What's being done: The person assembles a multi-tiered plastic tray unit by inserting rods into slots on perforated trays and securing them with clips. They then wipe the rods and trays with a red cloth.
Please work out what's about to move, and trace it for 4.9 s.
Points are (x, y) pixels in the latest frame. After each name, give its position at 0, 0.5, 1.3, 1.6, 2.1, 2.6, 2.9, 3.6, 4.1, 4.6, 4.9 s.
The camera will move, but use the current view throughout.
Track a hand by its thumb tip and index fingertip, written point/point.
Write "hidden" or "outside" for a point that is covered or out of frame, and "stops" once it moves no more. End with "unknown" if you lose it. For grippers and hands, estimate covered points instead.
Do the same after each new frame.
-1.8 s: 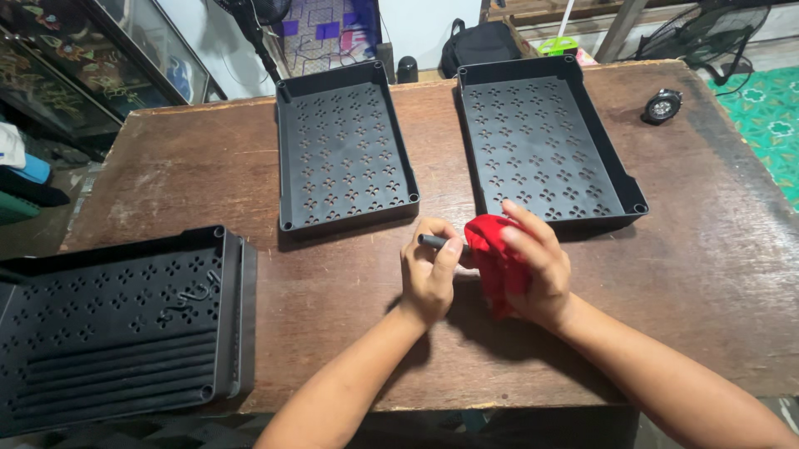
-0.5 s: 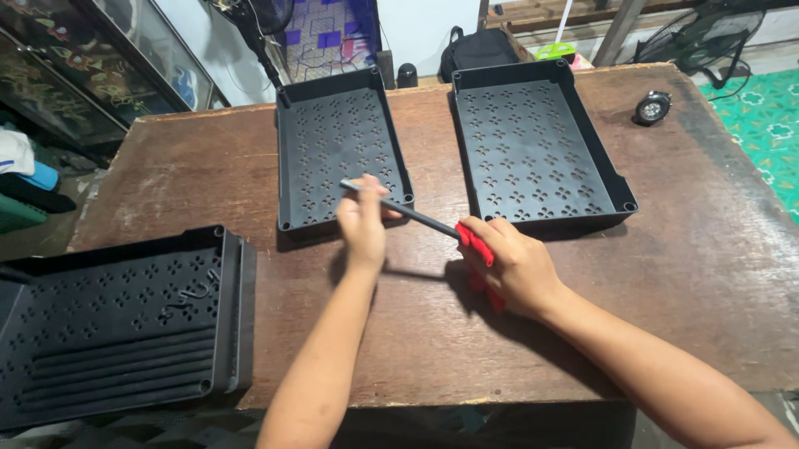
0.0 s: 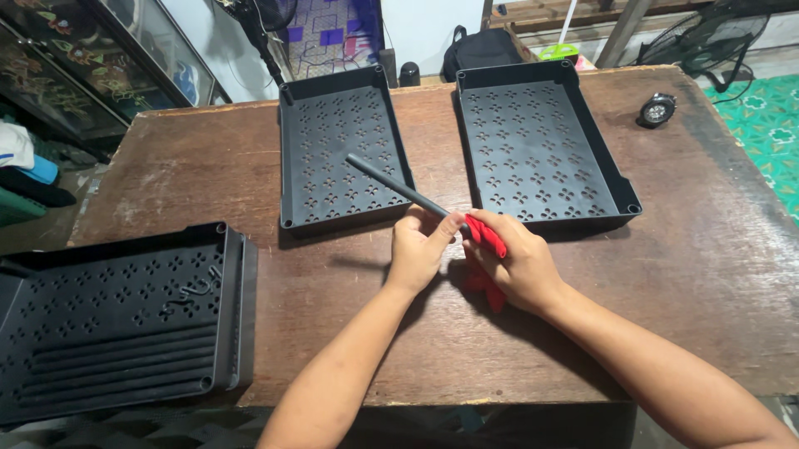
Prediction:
black plastic rod: (431, 207) (405, 196) (467, 235) (478, 243) (475, 236) (449, 232) (443, 219) (451, 223) (458, 229) (477, 245) (476, 243)
red cloth: (486, 251) (480, 252) (521, 224) (482, 240) (475, 234) (475, 234) (483, 226) (493, 232) (493, 231) (481, 247) (477, 244)
left hand: (457, 217)/(451, 222) (418, 198)/(423, 201) (461, 245)/(458, 233) (461, 254)/(457, 245) (454, 246)/(444, 230) (449, 241)/(424, 229) (435, 228)/(412, 213) (443, 233)/(423, 215) (455, 239)/(430, 224) (470, 253)/(453, 242) (464, 247)/(448, 235)
right hand: (469, 246)/(473, 213) (464, 250)/(470, 215) (480, 246)/(512, 215) (485, 273)/(468, 215) (466, 285)/(466, 214) (472, 262)/(469, 210) (485, 236)/(479, 199) (482, 248)/(487, 209) (496, 245)/(487, 210) (479, 261)/(472, 221) (482, 255)/(467, 216)

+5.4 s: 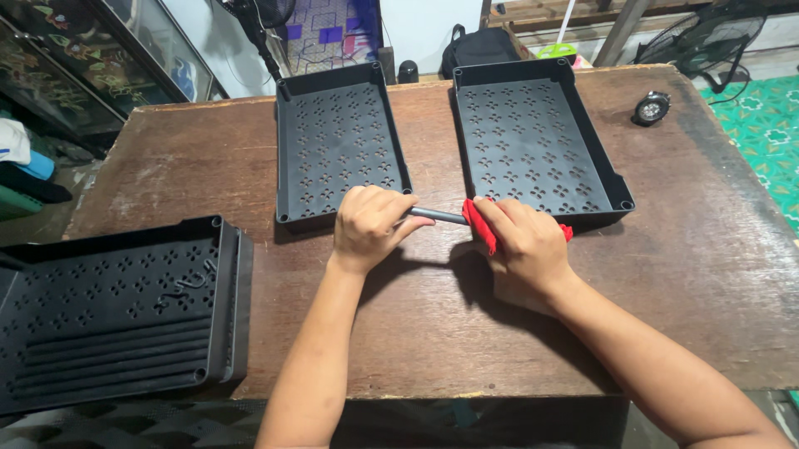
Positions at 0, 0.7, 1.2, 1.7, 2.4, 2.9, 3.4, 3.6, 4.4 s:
black plastic rod: (442, 217) (427, 213) (410, 200) (480, 229) (409, 196) (404, 186) (379, 161) (439, 248) (90, 304)
red cloth: (481, 224) (479, 228) (503, 223) (479, 232) (483, 225) (482, 228) (498, 225) (470, 232) (400, 298)
left hand: (432, 223)/(413, 204) (449, 225)/(450, 213) (421, 197)/(419, 192) (460, 238)/(462, 225) (362, 173)/(362, 174) (420, 197)/(410, 178) (386, 181)/(381, 167) (449, 242)/(453, 227) (89, 312)/(94, 294)
right hand: (489, 248)/(477, 200) (480, 244)/(479, 202) (501, 224)/(514, 196) (467, 266)/(485, 218) (468, 236)/(485, 194) (475, 235)/(487, 197) (483, 233)/(512, 203) (478, 237)/(484, 215) (408, 300)/(384, 277)

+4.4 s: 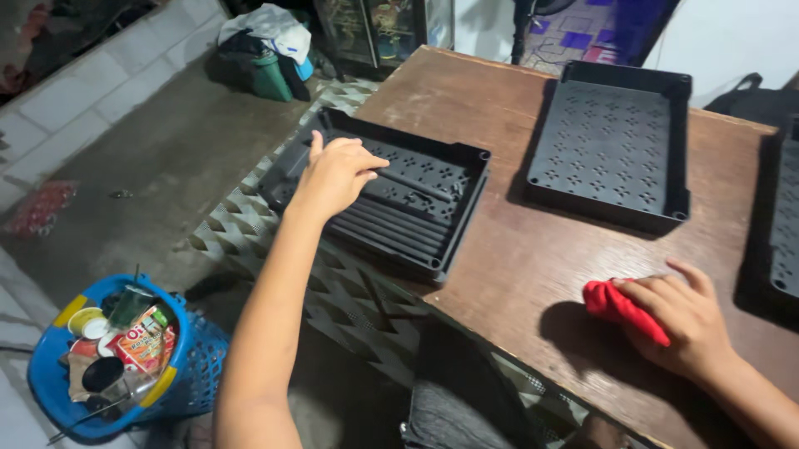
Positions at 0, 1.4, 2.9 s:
red cloth: (622, 309) (592, 246) (672, 287)
black perforated tray: (612, 145) (612, 145) (601, 188)
left hand: (377, 179)/(386, 168) (517, 239)/(524, 224) (555, 189)/(553, 175)
right hand: (624, 316)/(621, 282) (591, 263)/(602, 223) (656, 291)/(674, 262)

